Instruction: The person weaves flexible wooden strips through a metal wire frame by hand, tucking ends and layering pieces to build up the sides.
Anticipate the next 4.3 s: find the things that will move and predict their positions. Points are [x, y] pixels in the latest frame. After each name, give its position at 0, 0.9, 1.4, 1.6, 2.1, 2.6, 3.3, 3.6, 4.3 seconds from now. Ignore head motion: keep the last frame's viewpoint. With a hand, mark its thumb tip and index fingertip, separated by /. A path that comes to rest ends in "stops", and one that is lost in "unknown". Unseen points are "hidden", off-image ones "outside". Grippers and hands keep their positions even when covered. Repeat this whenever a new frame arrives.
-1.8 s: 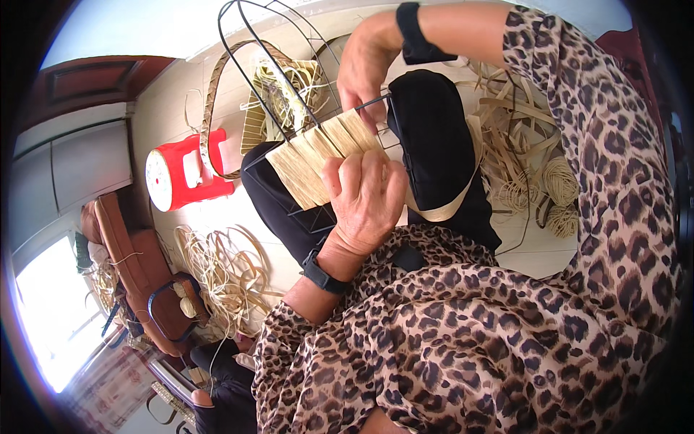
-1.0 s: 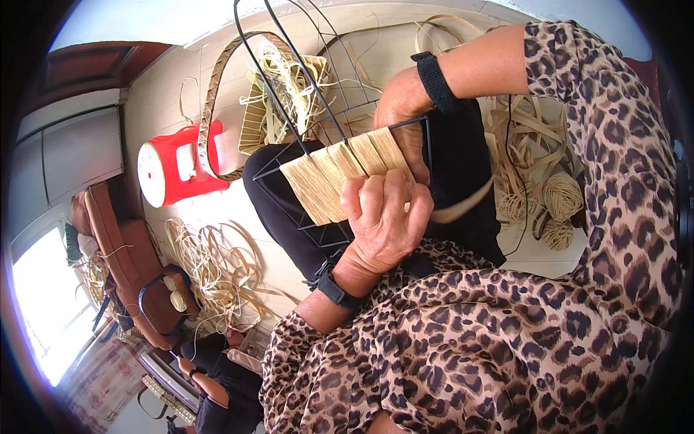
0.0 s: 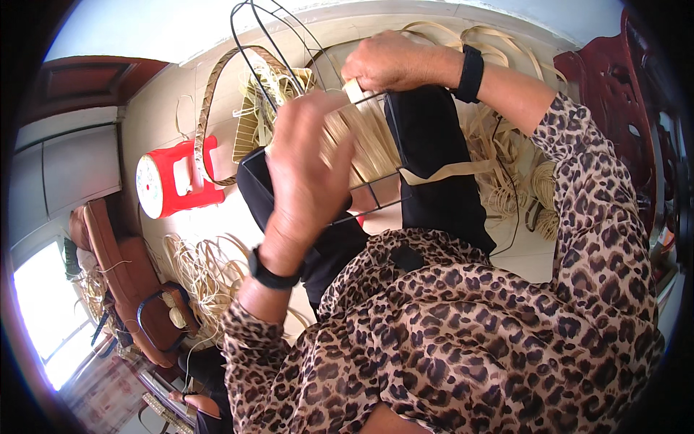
black wire basket frame with woven panel: [352, 141] [335, 136] [330, 148] [332, 151] [333, 153] [332, 147] [334, 142] [337, 149] [352, 151]
long flat beige weaving strip: [356, 95] [345, 73] [336, 66] [333, 64] [344, 64] [333, 41] [338, 56] [343, 62] [335, 34]
left hand: [356, 123]/[350, 91] [337, 63]/[322, 28] [345, 84]/[347, 83] [350, 75]/[354, 86] [356, 72]/[365, 80] [359, 71]/[361, 83] [374, 78]/[362, 78] [382, 87]/[379, 79] [376, 80]/[375, 75]
right hand: [368, 73]/[369, 71] [345, 35]/[350, 33] [344, 22]/[341, 22] [344, 23]/[326, 19] [342, 35]/[349, 31] [321, 18]/[323, 25] [347, 87]/[341, 92] [336, 71]/[335, 67] outside

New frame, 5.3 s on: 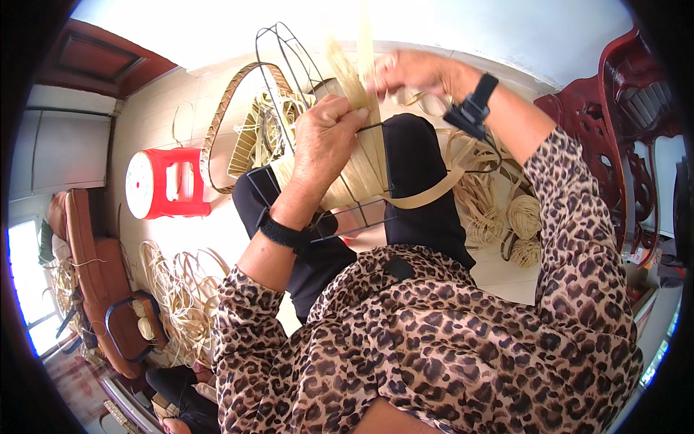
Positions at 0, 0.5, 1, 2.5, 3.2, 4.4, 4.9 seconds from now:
black wire basket frame with woven panel: [347, 168] [340, 178] [343, 182] [349, 188] [340, 195] [338, 210] [340, 207]
long flat beige weaving strip: [349, 78] [397, 82] [373, 85] [375, 114] [367, 112] [354, 129] [364, 130]
left hand: [372, 105]/[368, 107] [374, 131]/[364, 139] [383, 135]/[373, 150] [390, 153]/[368, 167] [387, 156]/[374, 164] [388, 163]/[367, 180] [408, 173]/[397, 180]

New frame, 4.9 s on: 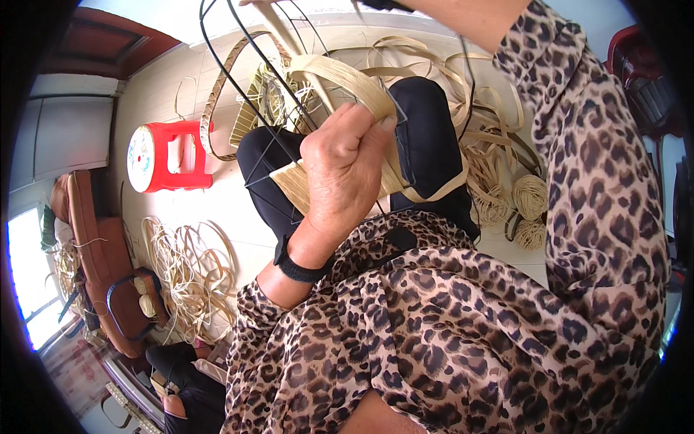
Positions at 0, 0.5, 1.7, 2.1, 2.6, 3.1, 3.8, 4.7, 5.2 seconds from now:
black wire basket frame with woven panel: [331, 152] [334, 147] [332, 149] [327, 154] [321, 152] [319, 153] [322, 148] [315, 145] [317, 151]
long flat beige weaving strip: [352, 82] [364, 91] [339, 96] [326, 114] [304, 117] [317, 117] [322, 102] [359, 141] [342, 181]
left hand: [396, 118]/[385, 125] [398, 121]/[386, 126] [365, 108]/[360, 106] [359, 126]/[362, 113] [342, 124]/[346, 113] [354, 126]/[356, 112] [364, 117]/[361, 104] [398, 166]/[401, 151] [403, 192]/[401, 174]

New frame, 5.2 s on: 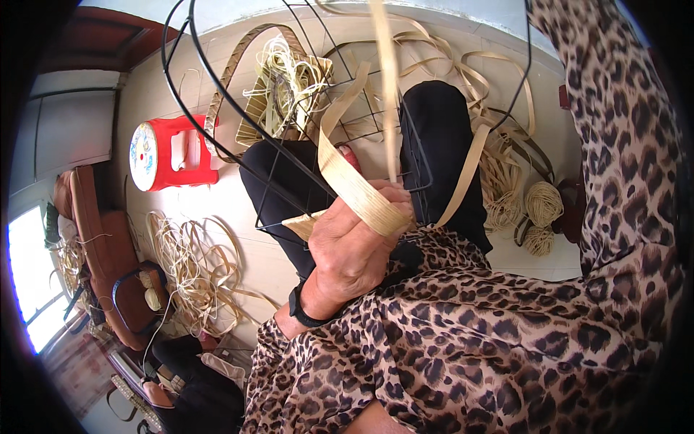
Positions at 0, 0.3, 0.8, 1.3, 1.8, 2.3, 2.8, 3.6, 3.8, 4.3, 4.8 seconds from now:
black wire basket frame with woven panel: [331, 163] [332, 169] [331, 165] [349, 161] [338, 165] [331, 163] [336, 153] [332, 163] [336, 162] [329, 156] [335, 157]
long flat beige weaving strip: [356, 190] [352, 195] [345, 193] [359, 190] [369, 180] [384, 143] [383, 114] [390, 118] [403, 117] [401, 83] [397, 106]
left hand: [420, 212]/[420, 195] [419, 211]/[413, 195] [410, 213]/[409, 192] [417, 210]/[420, 192] [423, 200]/[422, 186] [418, 195]/[413, 178] [402, 172]/[403, 159] [420, 166]/[426, 153] [426, 165]/[428, 147] [408, 149]/[408, 130] [420, 158]/[426, 141]
right hand: outside [419, 178]/[401, 170] outside outside [403, 176]/[383, 166] [355, 23]/[347, 30] outside [390, 164]/[387, 151] [330, 122]/[340, 108] outside [404, 134]/[399, 128]

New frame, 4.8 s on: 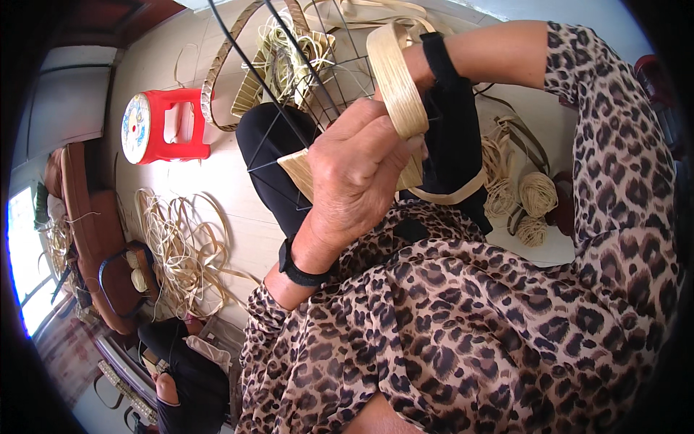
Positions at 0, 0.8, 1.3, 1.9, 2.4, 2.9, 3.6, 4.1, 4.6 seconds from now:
long flat beige weaving strip: [396, 81] [423, 62] [366, 96] [382, 91] [381, 64] [376, 92] [428, 78] [416, 45] [415, 53]
left hand: [420, 129]/[428, 110] [408, 128]/[411, 109] [394, 135]/[396, 120] [426, 143]/[424, 127] [399, 119]/[400, 105] [404, 131]/[409, 109] [436, 139]/[438, 130] [403, 107]/[404, 92] [391, 112]/[394, 98]
right hand: [400, 113]/[395, 108] outside [406, 111]/[381, 101] [328, 1]/outside outside [417, 145]/[384, 133] [345, 71]/[339, 72] unknown

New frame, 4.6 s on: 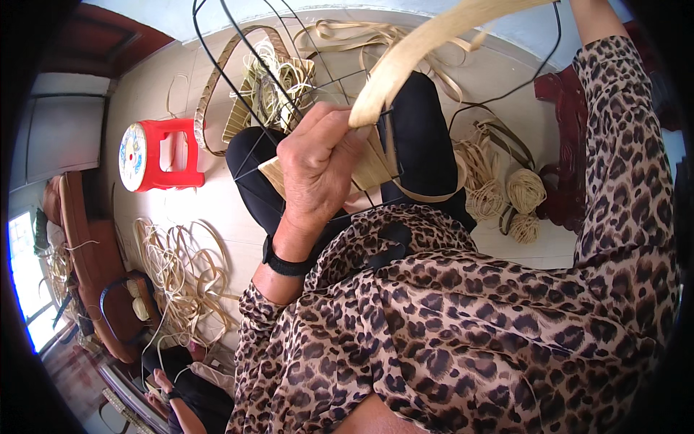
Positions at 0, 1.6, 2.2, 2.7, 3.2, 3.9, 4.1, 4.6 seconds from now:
black wire basket frame with woven panel: [323, 130] [328, 145] [333, 137] [327, 132] [329, 134] [326, 138] [314, 137] [315, 140]
long flat beige weaving strip: [393, 71] [376, 54] [401, 85] [388, 72] [365, 104] [390, 90] [373, 89] [336, 103]
left hand: [370, 124]/[371, 111] [331, 118]/[334, 109] [399, 163]/[397, 151] [382, 135]/[385, 121] [392, 136]/[392, 116] [386, 150]/[390, 137] [366, 136]/[369, 125] [371, 138]/[374, 123]
right hand: outside outside outside outside [381, 163]/[369, 156] outside outside [386, 143]/[366, 137]

